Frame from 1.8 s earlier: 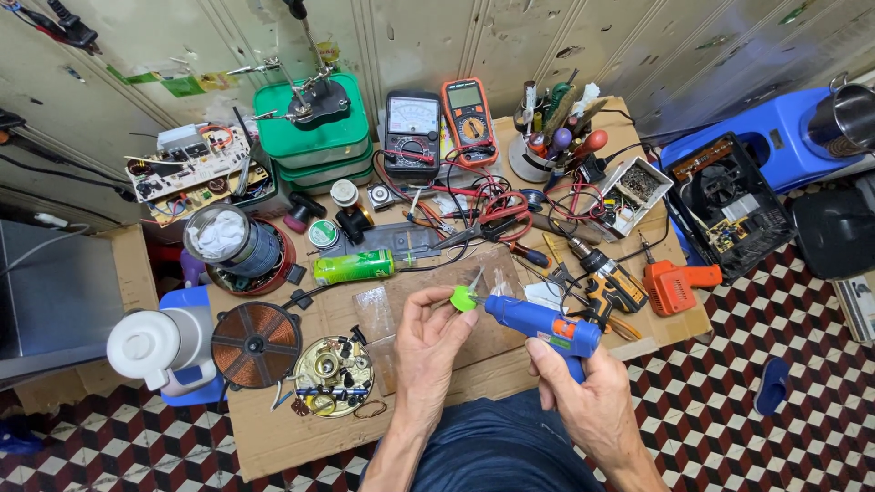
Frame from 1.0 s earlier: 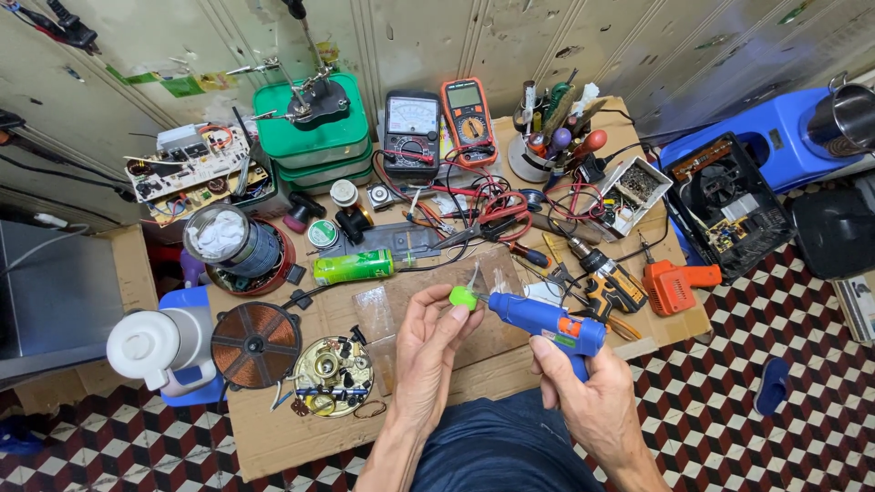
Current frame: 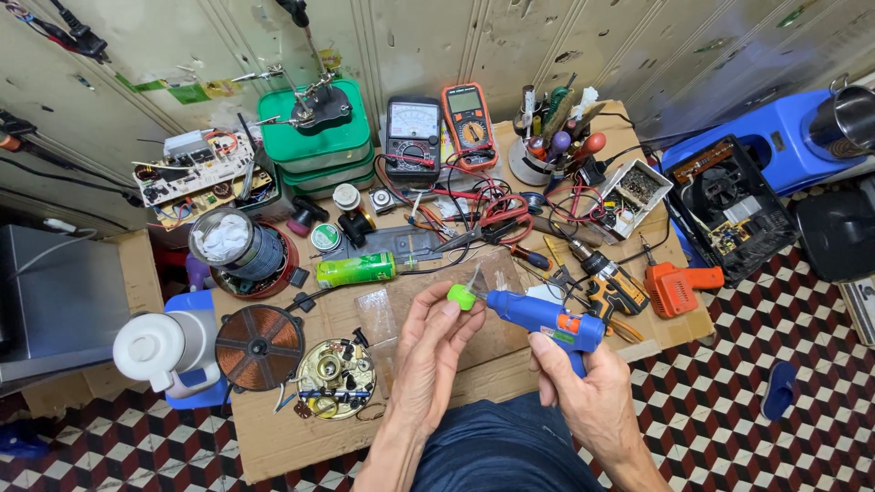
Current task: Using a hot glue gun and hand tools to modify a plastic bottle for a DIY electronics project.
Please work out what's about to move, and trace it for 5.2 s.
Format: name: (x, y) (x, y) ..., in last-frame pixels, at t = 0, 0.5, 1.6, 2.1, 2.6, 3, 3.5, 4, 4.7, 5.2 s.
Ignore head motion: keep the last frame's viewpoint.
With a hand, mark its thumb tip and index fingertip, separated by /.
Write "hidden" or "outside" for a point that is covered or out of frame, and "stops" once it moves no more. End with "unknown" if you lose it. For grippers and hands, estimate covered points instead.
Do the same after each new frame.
right hand: (539, 343)/(539, 353) (535, 343)/(534, 343) (535, 343)/(535, 345) (536, 342)/(534, 337) (534, 342)/(535, 335) (541, 342)/(530, 338) (535, 341)/(534, 342) (540, 341)/(536, 334) stops

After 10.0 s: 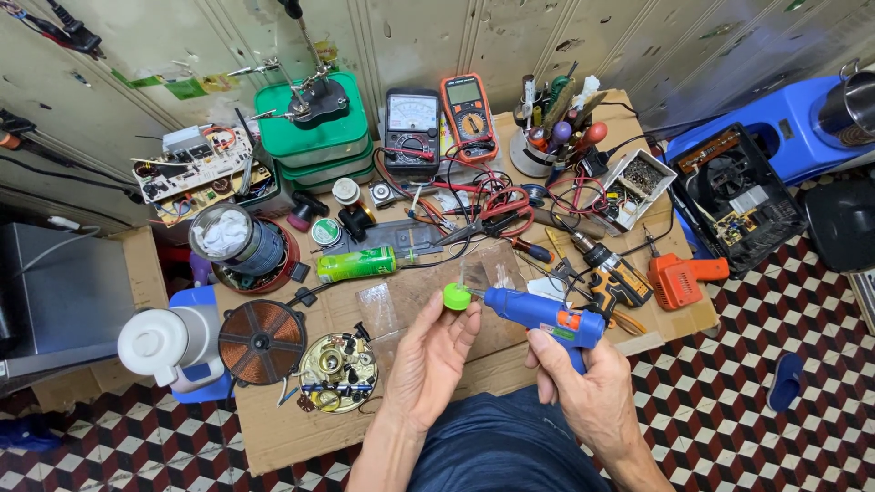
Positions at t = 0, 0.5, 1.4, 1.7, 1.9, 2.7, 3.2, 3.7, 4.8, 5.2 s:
blue hot glue gun: (552, 318) (550, 318) (551, 316) (548, 315) (557, 305) (738, 285) (688, 260) (680, 268) stops
green bottle cap with thin tube: (457, 297) (457, 296) (457, 296) (455, 298) (448, 298) (471, 290) (624, 263) (648, 249) (599, 233) (600, 239)
left hand: (435, 299)/(453, 292) (438, 301)/(453, 285) (436, 300)/(449, 293) (434, 298)/(450, 296) (430, 299)/(448, 299) (454, 292)/(470, 285) (629, 273)/(607, 256) (658, 276)/(645, 245) (614, 250)/(591, 222) (616, 252)/(592, 225)
right hand: (538, 340)/(535, 341) (536, 338)/(533, 337) (537, 337)/(532, 331) (534, 335)/(530, 327) (547, 323)/(537, 321) (728, 287)/(753, 283) (677, 283)/(705, 258) (703, 252)/(707, 201) (630, 223)/(627, 191) (631, 228)/(625, 192)

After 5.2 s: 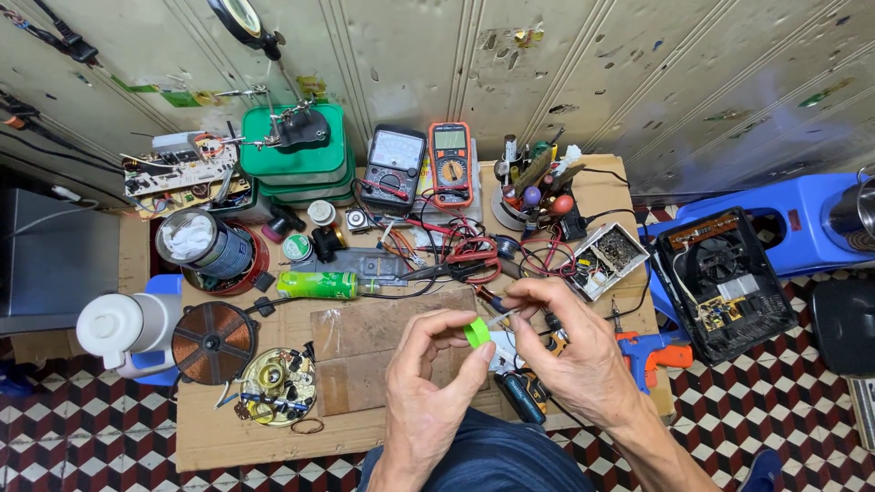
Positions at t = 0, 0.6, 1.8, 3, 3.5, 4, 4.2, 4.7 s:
green bottle cap with thin tube: (477, 332) (468, 338) (469, 346) (467, 343) (476, 348) (469, 359) (476, 353) (471, 336)
left hand: (488, 350)/(470, 316) (480, 356)/(462, 322) (481, 365)/(463, 349) (451, 347)/(460, 324) (473, 342)/(466, 322) (464, 346)/(459, 331) (461, 336)/(455, 327) (457, 327)/(460, 322)
right hand: (517, 326)/(513, 288) (505, 333)/(504, 296) (513, 324)/(504, 313) (510, 320)/(500, 315) (491, 336)/(490, 330) (485, 344)/(485, 336) (483, 343)/(482, 337) (490, 330)/(485, 326)

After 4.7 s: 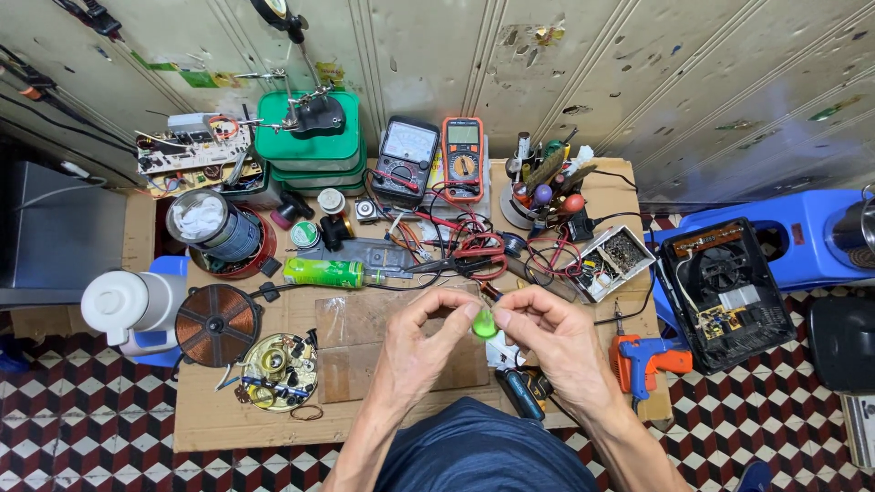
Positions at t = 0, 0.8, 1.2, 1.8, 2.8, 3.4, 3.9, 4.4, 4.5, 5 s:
green bottle cap with thin tube: (484, 323) (471, 314) (451, 310) (449, 313) (476, 349) (298, 375) (239, 345) (235, 305) (244, 300) (312, 298)
plastic bottle with green label: (328, 273) (328, 273) (328, 273) (328, 273) (328, 273) (328, 273) (319, 279) (328, 267) (327, 262) (418, 338)
left hand: (472, 312)/(474, 308) (483, 333)/(471, 297) (466, 325)/(445, 291) (423, 315)/(459, 313) (471, 363)/(473, 332) (274, 387)/(300, 372) (213, 355)/(247, 341) (208, 312)/(242, 302) (218, 308)/(252, 300) (290, 306)/(318, 297)
right hand: (503, 318)/(497, 314) (521, 295)/(515, 300) (624, 261)/(623, 258) (571, 310)/(556, 325) (502, 352)/(496, 341) (699, 228)/(676, 239) (352, 298)/(357, 256) (369, 288)/(367, 258) (373, 287)/(373, 253) (445, 355)/(440, 332)

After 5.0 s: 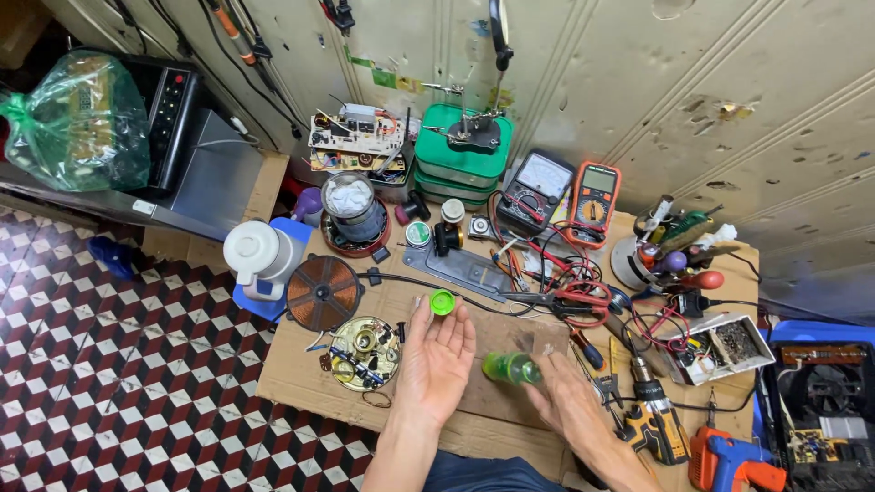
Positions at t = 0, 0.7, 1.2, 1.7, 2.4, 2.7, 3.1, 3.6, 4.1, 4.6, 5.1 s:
green bottle cap with thin tube: (442, 302) (475, 333) (483, 334) (490, 327) (492, 331) (497, 334) (498, 323) (425, 366) (423, 380) (453, 365) (495, 333)
plastic bottle with green label: (511, 368) (517, 415) (523, 448) (523, 448) (523, 448) (523, 448) (523, 448) (492, 440) (501, 443) (538, 419) (560, 386)
left hand: (424, 304)/(444, 302) (457, 340)/(475, 334) (463, 344)/(475, 326) (483, 341)/(480, 317) (476, 335)/(492, 328) (482, 335)/(491, 329) (490, 333)/(487, 319) (409, 372)/(416, 361) (403, 384)/(422, 373) (445, 373)/(453, 355) (496, 343)/(491, 309)
right hand: (534, 393)/(533, 369) (506, 364)/(517, 351) (494, 354)/(497, 337) (503, 342)/(503, 336) (563, 334)/(565, 297) (518, 343)/(518, 327) (506, 341)/(512, 334) (506, 415)/(514, 412) (496, 450)/(482, 418) (541, 458)/(537, 381) (559, 421)/(565, 344)

